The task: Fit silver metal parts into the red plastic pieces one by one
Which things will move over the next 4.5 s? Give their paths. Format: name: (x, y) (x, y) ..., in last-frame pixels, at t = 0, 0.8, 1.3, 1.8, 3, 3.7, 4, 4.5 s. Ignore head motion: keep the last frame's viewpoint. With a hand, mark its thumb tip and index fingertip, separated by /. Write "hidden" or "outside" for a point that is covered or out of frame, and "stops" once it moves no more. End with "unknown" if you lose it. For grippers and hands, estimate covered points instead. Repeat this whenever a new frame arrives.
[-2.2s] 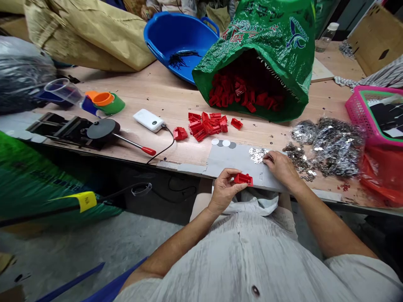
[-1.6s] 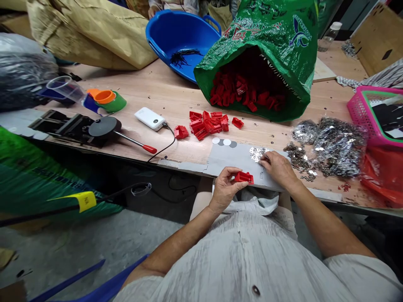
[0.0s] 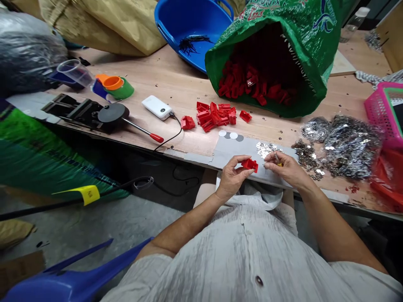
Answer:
red plastic piece: (250, 165) (256, 168) (249, 164) (251, 165) (256, 171) (250, 188) hidden hidden
small yellow-handled pick tool: (278, 161) (279, 169) (266, 171) (264, 172) hidden hidden hidden hidden
left hand: (255, 171)/(251, 159) (258, 171)/(255, 158) (253, 172)/(257, 162) (253, 173)/(258, 163) (253, 163)/(253, 169) (252, 191)/(252, 193) (247, 191)/(252, 189) (215, 134)/(212, 122)
right hand: (264, 164)/(266, 161) (265, 170)/(268, 168) (264, 173)/(258, 168) (262, 174)/(257, 172) (263, 175)/(256, 166) (308, 173)/(305, 171) (315, 177)/(315, 176) (309, 178)/(312, 175)

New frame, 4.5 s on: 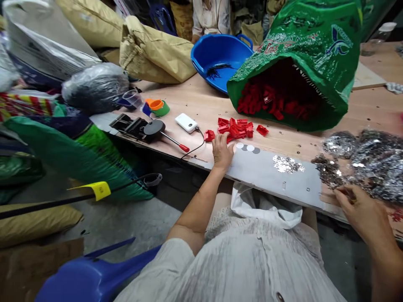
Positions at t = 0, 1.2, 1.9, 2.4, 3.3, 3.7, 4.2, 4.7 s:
red plastic piece: hidden (266, 177) (265, 185) (267, 190) (269, 194) (274, 185) (277, 192) (271, 182)
small yellow-handled pick tool: hidden (283, 176) (282, 181) (285, 188) (286, 185) (294, 184) (289, 187) hidden
left hand: (234, 145)/(231, 135) (276, 185)/(273, 170) (263, 165)/(272, 178) (271, 170)/(269, 183) (275, 174)/(273, 186) (282, 195)/(280, 181) (281, 198)/(284, 191) (275, 189)/(274, 178)
right hand: (334, 195)/(338, 193) (281, 177)/(279, 176) (277, 182)/(274, 181) (277, 187)/(273, 187) (276, 189)/(279, 187) (282, 183)/(286, 182) (281, 191)/(280, 191) (300, 169)/(297, 168)

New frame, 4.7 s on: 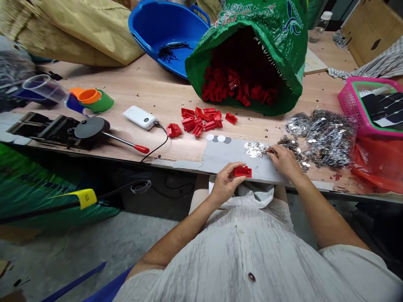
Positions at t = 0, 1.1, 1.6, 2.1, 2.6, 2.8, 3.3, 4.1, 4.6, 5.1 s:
small yellow-handled pick tool: hidden hidden hidden hidden (270, 159) (264, 162) (265, 162) (255, 170) stops
right hand: (269, 153)/(266, 153) (265, 154)/(263, 154) (266, 154)/(265, 154) (267, 152)/(265, 153) (259, 159)/(258, 157) (253, 165)/(254, 163) (259, 163)/(255, 161) (251, 171)/(246, 170) stops

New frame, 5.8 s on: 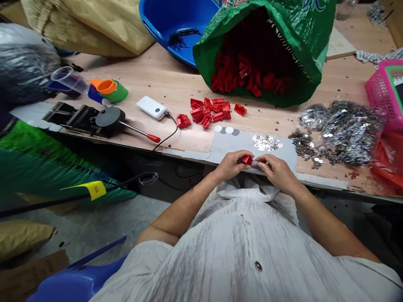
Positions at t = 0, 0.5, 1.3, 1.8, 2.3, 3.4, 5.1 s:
red plastic piece: (246, 159) (248, 161) (248, 162) (249, 163) (251, 163) (249, 180) hidden
red plastic piece: (181, 122) (181, 122) (181, 122) (181, 122) (181, 122) (181, 122) (202, 137)
red plastic piece: (185, 120) (185, 120) (185, 120) (185, 120) (185, 120) (185, 120) (208, 135)
left hand: (249, 166)/(253, 158) (246, 167)/(257, 158) (246, 155)/(242, 162) (247, 155)/(244, 163) (249, 158)/(245, 165) (252, 183)/(251, 183) (209, 143)/(202, 128)
right hand: (259, 164)/(255, 162) (256, 167)/(253, 167) (256, 165)/(249, 153) (258, 164)/(250, 157) (257, 163)/(251, 156) (289, 169)/(287, 164) unknown

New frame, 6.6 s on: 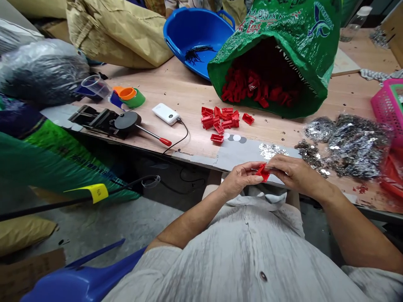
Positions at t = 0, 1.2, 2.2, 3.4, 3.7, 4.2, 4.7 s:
left hand: (263, 180)/(266, 164) (269, 182)/(270, 169) (268, 186)/(268, 185) (259, 178)/(253, 166) (259, 177)/(254, 165) (259, 176)/(255, 164) (260, 170)/(259, 157)
right hand: (271, 171)/(263, 171) (269, 172)/(277, 176) (268, 179)/(271, 177) (282, 158)/(282, 158) (284, 158)/(285, 158) (279, 157)/(280, 157) (269, 173)/(266, 173)

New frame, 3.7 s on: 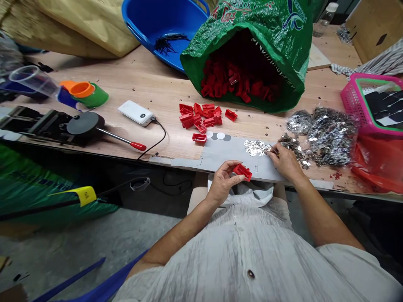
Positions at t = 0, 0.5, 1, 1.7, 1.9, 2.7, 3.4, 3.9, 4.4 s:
red plastic piece: (242, 172) (243, 171) (243, 166) (244, 168) (238, 163) (238, 163) (233, 164) (240, 170) (243, 176)
small yellow-handled pick tool: hidden hidden (263, 170) (261, 170) (257, 166) (253, 168) (257, 169) hidden hidden
left hand: (245, 177)/(240, 164) (245, 176)/(240, 163) (245, 170)/(244, 155) (247, 173)/(246, 158) (245, 172)/(242, 159) (244, 171)/(247, 160) (241, 165)/(236, 160) (235, 159)/(238, 164) (242, 171)/(236, 178)
right hand: (269, 153)/(269, 154) (264, 153)/(265, 153) (254, 171)/(252, 172) (253, 174)/(254, 169) (257, 169)/(249, 164) (250, 170)/(245, 168) (253, 171)/(248, 164) (248, 174)/(240, 162) (256, 170)/(247, 166)

